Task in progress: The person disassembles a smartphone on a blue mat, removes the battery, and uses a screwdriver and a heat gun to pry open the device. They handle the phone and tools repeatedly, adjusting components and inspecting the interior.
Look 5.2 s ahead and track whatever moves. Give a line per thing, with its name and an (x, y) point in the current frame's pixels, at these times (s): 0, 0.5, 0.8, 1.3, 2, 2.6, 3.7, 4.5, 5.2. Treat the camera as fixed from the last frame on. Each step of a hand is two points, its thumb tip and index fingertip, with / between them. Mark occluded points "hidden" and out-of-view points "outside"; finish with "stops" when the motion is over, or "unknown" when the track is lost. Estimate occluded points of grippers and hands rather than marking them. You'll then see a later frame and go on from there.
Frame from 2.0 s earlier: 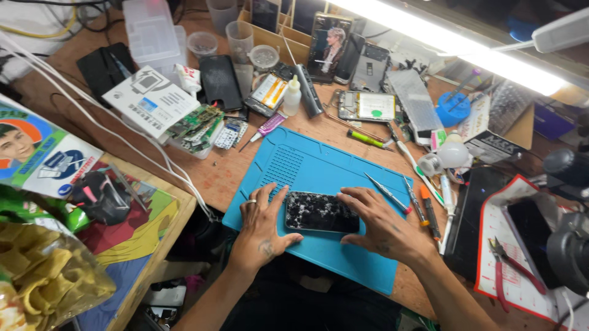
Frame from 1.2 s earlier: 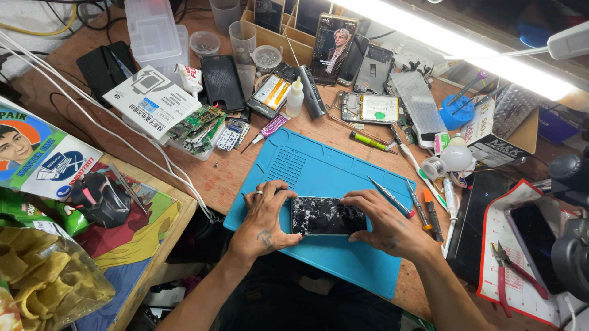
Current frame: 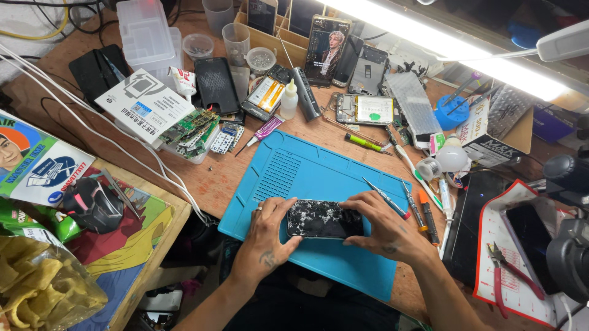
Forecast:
smartphone with cracked screen: (325, 220) (326, 220) (328, 221) (333, 221) (340, 227) (341, 229) (325, 213) (325, 215) (323, 219)
left hand: (301, 242)/(293, 198) (313, 243)/(292, 197) (313, 241)/(293, 201) (286, 229)/(290, 205) (306, 231)/(305, 199) (306, 222)/(314, 203) (288, 203)/(289, 195) (292, 197)/(287, 203) (290, 202)/(286, 209)
right hand: (345, 247)/(340, 204) (344, 249)/(343, 199) (345, 249)/(347, 202) (350, 247)/(354, 206) (361, 256)/(351, 208) (359, 257)/(348, 208) (338, 243)/(344, 199) (351, 243)/(359, 196) (421, 230)/(432, 214)

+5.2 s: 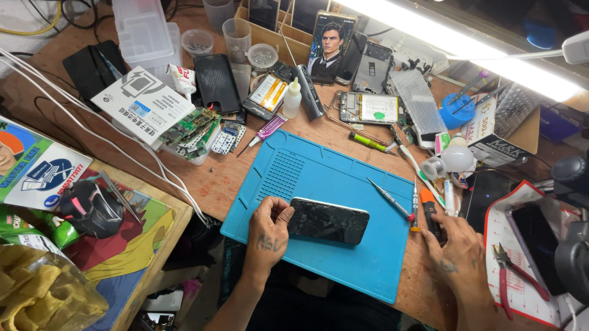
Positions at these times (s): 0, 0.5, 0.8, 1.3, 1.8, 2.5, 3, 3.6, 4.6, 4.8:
orange and black utility knife: (431, 215) (447, 215) (426, 194) (354, 195) (351, 194) (353, 173) (354, 194) (349, 189) (389, 173) (430, 193)
right hand: (426, 232)/(438, 215) (444, 220)/(454, 216) (394, 207)/(408, 194) (331, 205)/(336, 194) (330, 205)/(334, 194) (330, 193)/(335, 191) (335, 206)/(336, 198) (331, 204)/(335, 197) (381, 204)/(384, 199) (424, 218)/(433, 208)

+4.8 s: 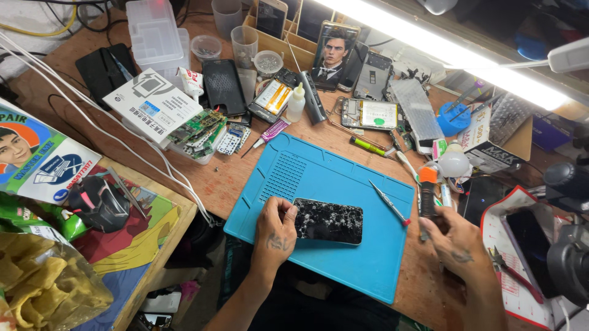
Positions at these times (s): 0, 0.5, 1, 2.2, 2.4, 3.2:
orange and black utility knife: (427, 196) (444, 218) stops
left hand: (296, 205)/(290, 211) (284, 217)/(298, 201) (297, 242)/(299, 206) (303, 204)/(309, 190) (300, 202)/(302, 196) (301, 199)/(295, 189)
right hand: (422, 221)/(430, 211) (433, 233)/(453, 218) (347, 252)/(346, 202) (361, 205)/(356, 199) (362, 203)/(360, 196) (396, 200)/(395, 190)

